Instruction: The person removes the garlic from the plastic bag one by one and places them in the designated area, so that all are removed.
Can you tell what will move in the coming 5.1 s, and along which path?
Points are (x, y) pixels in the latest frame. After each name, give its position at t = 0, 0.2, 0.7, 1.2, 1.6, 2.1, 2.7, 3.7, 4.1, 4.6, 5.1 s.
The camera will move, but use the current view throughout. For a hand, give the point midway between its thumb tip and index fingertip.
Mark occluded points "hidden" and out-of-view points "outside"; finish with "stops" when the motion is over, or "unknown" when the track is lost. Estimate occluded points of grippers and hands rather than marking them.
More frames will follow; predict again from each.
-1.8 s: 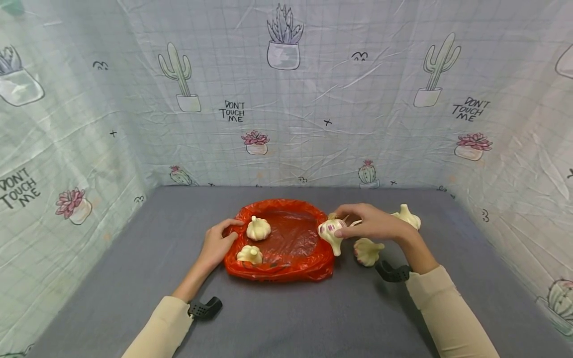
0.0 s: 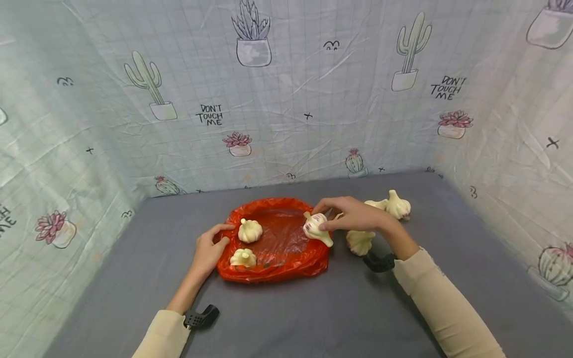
purple-streaked garlic bulb: (317, 228) (315, 225) (334, 212) (374, 216) (388, 224) (388, 234) (386, 237) (386, 239) (387, 240) (386, 245) (386, 245)
right hand: (313, 223) (313, 219) (330, 210) (366, 212) (381, 222) (381, 238) (378, 237) (380, 236) (381, 236) (379, 232) (382, 229)

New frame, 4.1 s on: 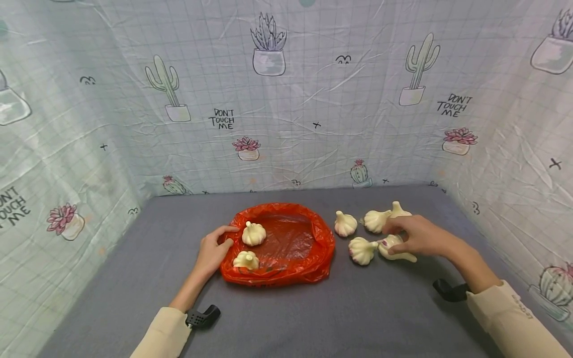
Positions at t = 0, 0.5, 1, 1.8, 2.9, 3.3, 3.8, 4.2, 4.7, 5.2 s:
white garlic bulb: (253, 234) (253, 234) (253, 234) (253, 234) (253, 231) (267, 216) (313, 205) (361, 207) (401, 221) (414, 237)
right hand: (385, 244) (383, 241) (386, 238) (280, 210) (245, 222) (259, 209) (311, 200) (361, 201) (402, 214) (415, 229)

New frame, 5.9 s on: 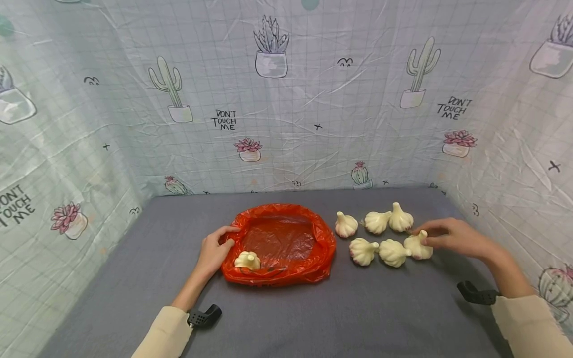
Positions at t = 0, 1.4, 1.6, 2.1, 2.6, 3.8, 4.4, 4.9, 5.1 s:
cream garlic bulb: (247, 261) (247, 261) (247, 261) (247, 261) (247, 261) (253, 260) (265, 245) (282, 238) (291, 238)
right hand: (417, 238) (370, 213) (340, 211) (271, 229) (247, 250) (245, 257) (257, 241) (276, 236) (284, 236)

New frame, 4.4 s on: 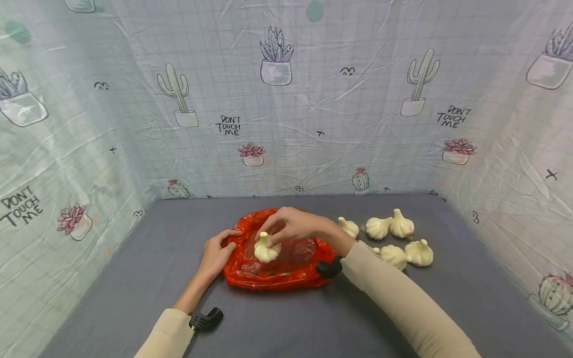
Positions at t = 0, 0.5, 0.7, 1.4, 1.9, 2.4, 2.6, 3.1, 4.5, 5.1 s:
cream garlic bulb: (267, 249) (284, 242) (293, 242) (324, 247) (343, 257) (364, 271) (370, 278) (371, 290) stops
right hand: (260, 244) (278, 239) (287, 238) (322, 243) (342, 253) (363, 266) (368, 273) (369, 288) (367, 289) unknown

